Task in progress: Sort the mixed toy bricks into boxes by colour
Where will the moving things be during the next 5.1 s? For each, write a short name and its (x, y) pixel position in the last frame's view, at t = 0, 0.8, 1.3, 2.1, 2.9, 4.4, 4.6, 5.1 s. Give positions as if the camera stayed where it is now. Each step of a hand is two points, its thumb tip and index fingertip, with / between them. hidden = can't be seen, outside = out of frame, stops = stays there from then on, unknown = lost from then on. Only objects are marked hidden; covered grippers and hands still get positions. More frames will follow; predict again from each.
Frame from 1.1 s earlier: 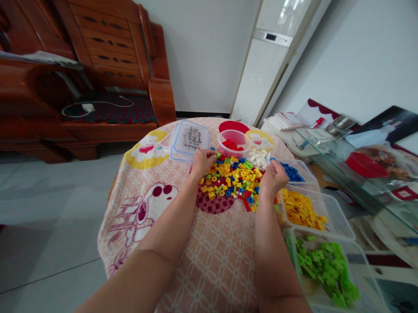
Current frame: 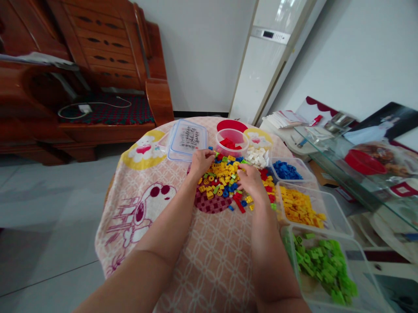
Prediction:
right hand: (236, 170)/(233, 167) (233, 179)/(229, 178) (250, 163)/(248, 163) (257, 163)/(255, 162) (227, 181)/(226, 178) (272, 161)/(276, 164) (281, 165)/(291, 164) (228, 194)/(229, 191)

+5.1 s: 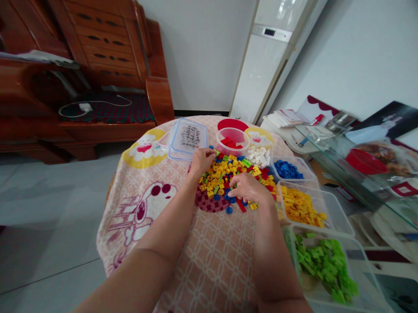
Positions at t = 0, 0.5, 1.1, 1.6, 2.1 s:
small blue brick: hidden (231, 181) (262, 161) hidden hidden
right hand: (228, 193)/(230, 190) (229, 186)/(227, 182) (259, 161)/(260, 159) (272, 163)/(275, 158) (226, 178)/(226, 181)

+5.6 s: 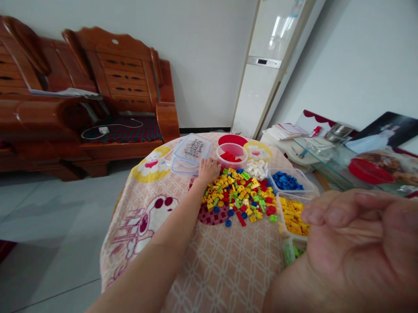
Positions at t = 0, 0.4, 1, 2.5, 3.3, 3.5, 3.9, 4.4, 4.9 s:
clear plastic box of green bricks: (293, 251) (293, 251) (293, 251) (291, 261) stops
left hand: (219, 166)/(218, 167) (222, 172)/(220, 175) (229, 189)/(232, 186) (210, 186)/(213, 178) (222, 198)/(225, 195) (221, 193)/(225, 192) (264, 236)/(272, 231) (231, 219)/(232, 217) (226, 214)/(228, 215)
right hand: (396, 210)/(361, 214) outside (383, 291)/(371, 287) (345, 267)/(334, 258) (342, 267)/(337, 259) stops

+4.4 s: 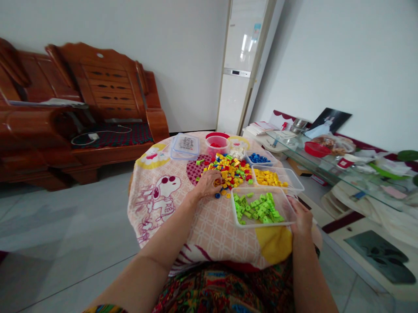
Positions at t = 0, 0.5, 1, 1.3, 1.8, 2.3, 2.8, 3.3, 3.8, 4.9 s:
left hand: (220, 187)/(220, 185) (216, 184)/(217, 184) (216, 184)/(218, 184) (214, 183)/(218, 184) (216, 191)/(219, 187) (232, 183)/(235, 182) (216, 179)/(219, 180) (213, 180)/(214, 182) (210, 181)/(214, 182) (211, 187)/(214, 185)
right hand: (290, 200)/(289, 199) (290, 200)/(289, 199) (283, 188)/(279, 184) (266, 188)/(260, 186) (266, 188)/(261, 186) (266, 188)/(261, 187) (266, 188)/(260, 187) (267, 188)/(261, 183) (264, 194)/(259, 187) (265, 196)/(261, 187)

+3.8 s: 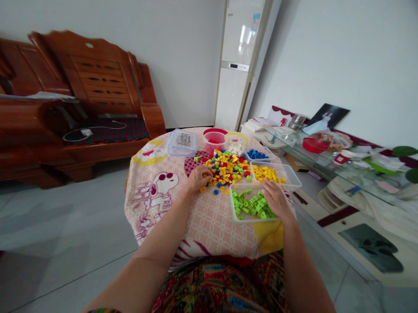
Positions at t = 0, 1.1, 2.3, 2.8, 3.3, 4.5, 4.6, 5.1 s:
left hand: (208, 177)/(211, 178) (209, 184)/(212, 181) (229, 180)/(234, 180) (231, 182)/(230, 181) (231, 182)/(231, 181) (242, 187)/(246, 186) (240, 186)/(246, 184) (194, 170)/(195, 168)

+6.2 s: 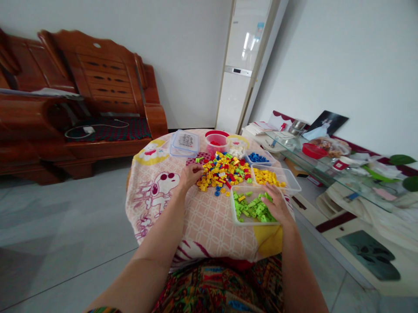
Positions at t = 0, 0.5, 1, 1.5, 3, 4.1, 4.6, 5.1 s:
small yellow brick: (242, 198) (248, 189) (253, 181) (258, 173) hidden hidden hidden hidden
left hand: (203, 172)/(204, 171) (244, 195)/(245, 197) (243, 196)/(242, 199) (254, 180)/(260, 177) (213, 178)/(213, 173) (199, 163)/(204, 160) (199, 166)/(204, 164) (203, 169)/(205, 164)

